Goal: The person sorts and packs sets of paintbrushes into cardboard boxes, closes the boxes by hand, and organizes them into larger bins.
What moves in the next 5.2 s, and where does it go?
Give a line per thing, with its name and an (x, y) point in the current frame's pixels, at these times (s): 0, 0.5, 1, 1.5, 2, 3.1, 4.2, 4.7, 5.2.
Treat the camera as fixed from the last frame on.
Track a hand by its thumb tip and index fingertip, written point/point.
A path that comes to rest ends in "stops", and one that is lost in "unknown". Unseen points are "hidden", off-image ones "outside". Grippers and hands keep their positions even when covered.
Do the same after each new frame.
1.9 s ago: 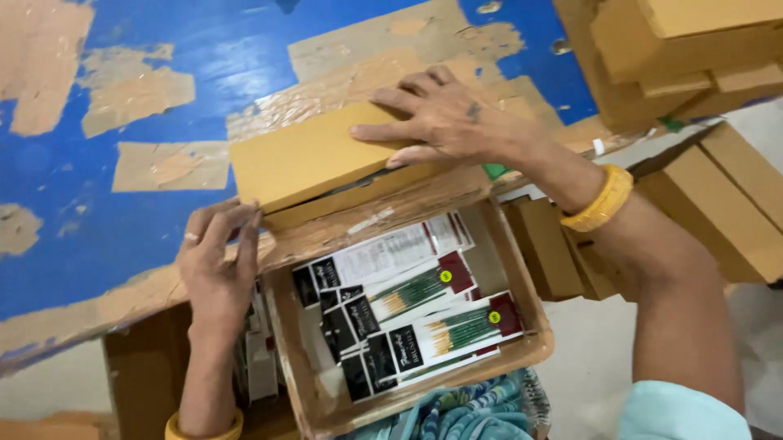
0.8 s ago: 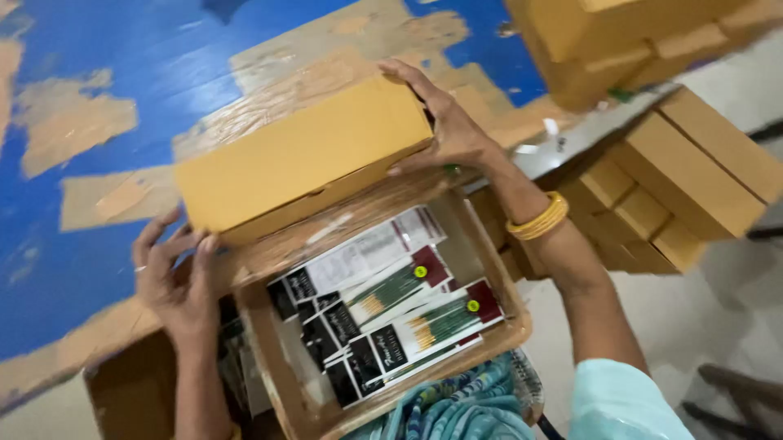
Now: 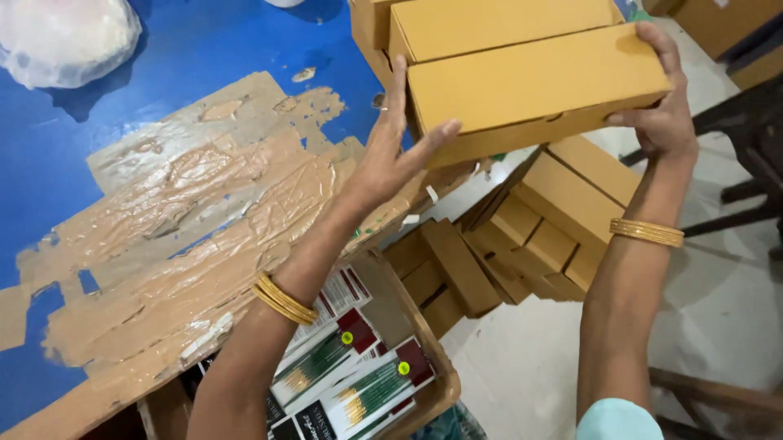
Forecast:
long yellow-brown cardboard box: (536, 93) hidden hidden hidden hidden (422, 133) hidden hidden hidden
long yellow-brown cardboard box: (460, 266) (460, 266) (452, 242) (473, 238) (323, 273) (59, 317) (84, 288) (126, 238) (148, 269)
left hand: (451, 130)/(396, 60) (495, 159)/(468, 112) outside/(379, 422) outside/(386, 413) (357, 391)/(292, 300) (106, 303)/(83, 268) outside outside (18, 293)/(3, 275)
right hand: (606, 126)/(640, 37) (610, 155)/(638, 137) (451, 283)/(489, 260) (503, 281)/(492, 274) (387, 375)/(382, 277) (180, 298)/(139, 279) (190, 264)/(210, 249) (152, 239)/(152, 243) (190, 260)/(197, 249)

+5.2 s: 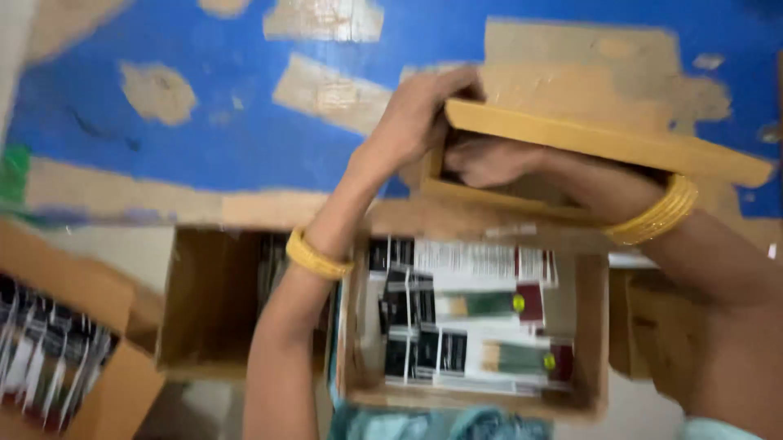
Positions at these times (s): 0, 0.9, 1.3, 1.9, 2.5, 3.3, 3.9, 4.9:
long yellow-brown cardboard box: (575, 161) (554, 98) hidden hidden hidden hidden hidden hidden
left hand: (451, 101)/(475, 83) (434, 66)/(444, 51) (373, 234)/(381, 219) (442, 367)/(439, 345) (441, 358)/(444, 319) (431, 351)/(437, 326) (385, 300)/(380, 276) (395, 287)/(408, 278)
right hand: (471, 165)/(479, 160) (561, 64)/(576, 63) unknown

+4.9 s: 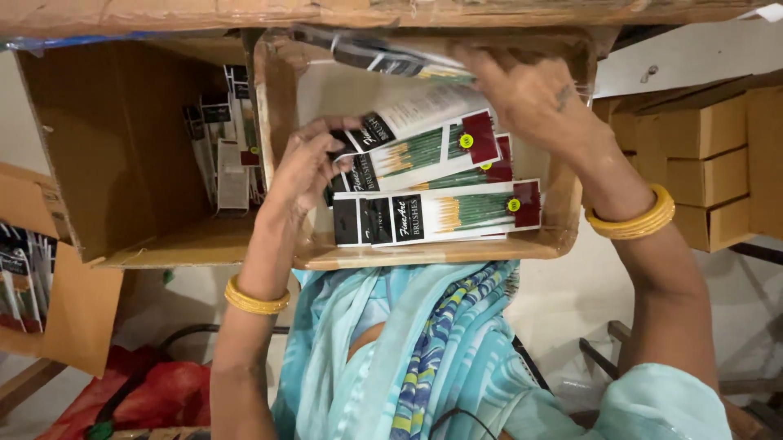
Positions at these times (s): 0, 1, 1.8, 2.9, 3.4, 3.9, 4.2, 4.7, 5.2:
packet of green paintbrushes: hidden (419, 159) (409, 174) (434, 104) (436, 112) (424, 147) (422, 156) (423, 164) (413, 167)
small stack of paintbrush packets: (404, 59) (455, 83) stops
left hand: (336, 140)/(351, 126) (417, 181)/(424, 147) (403, 178)/(392, 150) (428, 150)/(426, 133) (424, 154)/(428, 137) (418, 152)/(416, 142) (417, 153)/(416, 144) (423, 156)/(420, 149) (409, 150)/(412, 156)
right hand: (487, 88)/(465, 59) (451, 167)/(486, 120) (447, 178)/(457, 138) (437, 145)/(443, 128) (438, 149)/(445, 133) (437, 141)/(441, 132) (441, 144)/(442, 136) (437, 146)/(435, 138) (441, 155)/(434, 151)

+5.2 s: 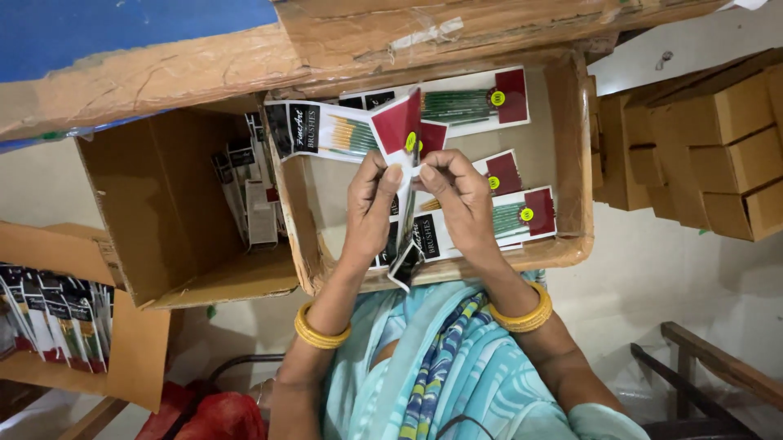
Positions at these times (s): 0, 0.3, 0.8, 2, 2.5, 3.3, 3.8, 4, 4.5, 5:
packet of green paintbrushes: (403, 183) (401, 184) (405, 190) (377, 175) (392, 178) (407, 162) (385, 166) (361, 155) (370, 170) hidden
small white paper strip: (416, 172) (423, 175) (440, 178) hidden outside stops
bunch of paintbrush packets: (450, 230) (450, 230) (450, 230) (450, 230) (450, 230) (450, 230) (450, 230) (437, 225) (424, 247) (477, 159)
left hand: (396, 169)/(401, 174) (379, 171)/(388, 165) (374, 178)/(386, 162) (338, 168)/(343, 155) (350, 165)/(357, 147) (379, 150)/(380, 158) (352, 208)/(351, 189) (329, 185)/(323, 166) (354, 179)/(359, 165) (327, 214)/(313, 140)
right hand: (426, 170)/(421, 167) (440, 174)/(431, 170) (466, 177)/(457, 174) unknown

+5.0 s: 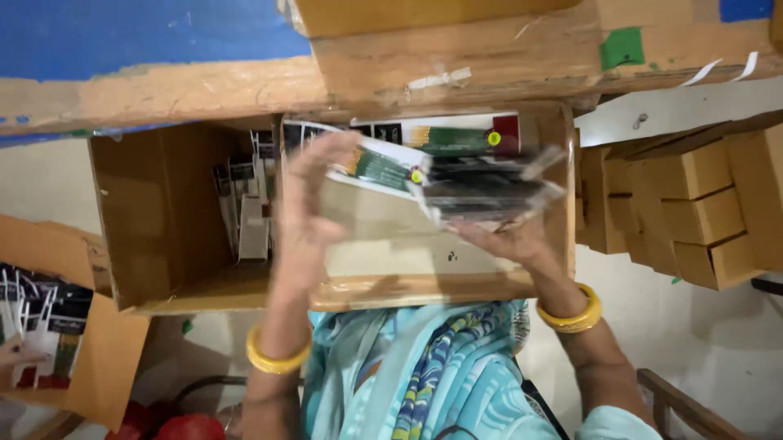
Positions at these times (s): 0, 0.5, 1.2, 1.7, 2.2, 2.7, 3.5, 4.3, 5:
long yellow-brown cardboard box: (428, 15) (428, 15) (428, 15) (428, 15) (428, 15) (428, 15) (428, 15) outside outside
bunch of paintbrush packets: (487, 189) (338, 224) (316, 189) (348, 198) (352, 229) (335, 213) (335, 208) outside outside
packet of green paintbrushes: (355, 159) (355, 159) (356, 154) (389, 188) hidden hidden hidden hidden hidden
small stack of paintbrush packets: (440, 136) (440, 136) (440, 136) (440, 136) (440, 136) (438, 152) (423, 159) stops
left hand: (367, 228)/(356, 162) (400, 246)/(377, 218) (365, 210)/(331, 178) (391, 230)/(377, 206) (391, 249)/(374, 217) (388, 228)/(360, 188) (400, 248)/(374, 200) (321, 32)/outside (452, 14)/outside
right hand: (451, 231)/(466, 176) (385, 245)/(368, 190) (396, 200)/(391, 181) (396, 216)/(388, 184) (420, 189)/(411, 146) (458, 179)/(469, 134) (419, 243)/(408, 219) outside (374, 72)/outside

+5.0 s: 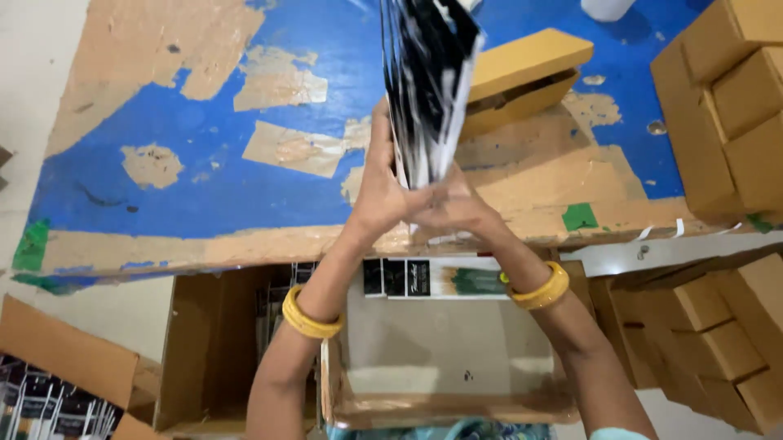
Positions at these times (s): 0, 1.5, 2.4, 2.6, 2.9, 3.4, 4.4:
bunch of paintbrush packets: (428, 92) (379, 155) (379, 149) (341, 149) (399, 151) (399, 147) (370, 158)
left hand: (454, 188)/(401, 89) (412, 180)/(394, 123) (391, 168)/(393, 152) (371, 164)/(369, 137) (419, 192)/(402, 155) (430, 207)/(379, 130) (390, 166)/(387, 131)
right hand: (404, 212)/(403, 158) (396, 214)/(411, 146) (428, 180)/(426, 177) (466, 162)/(467, 156) (396, 231)/(406, 187) (390, 232)/(389, 189) (415, 189)/(422, 147)

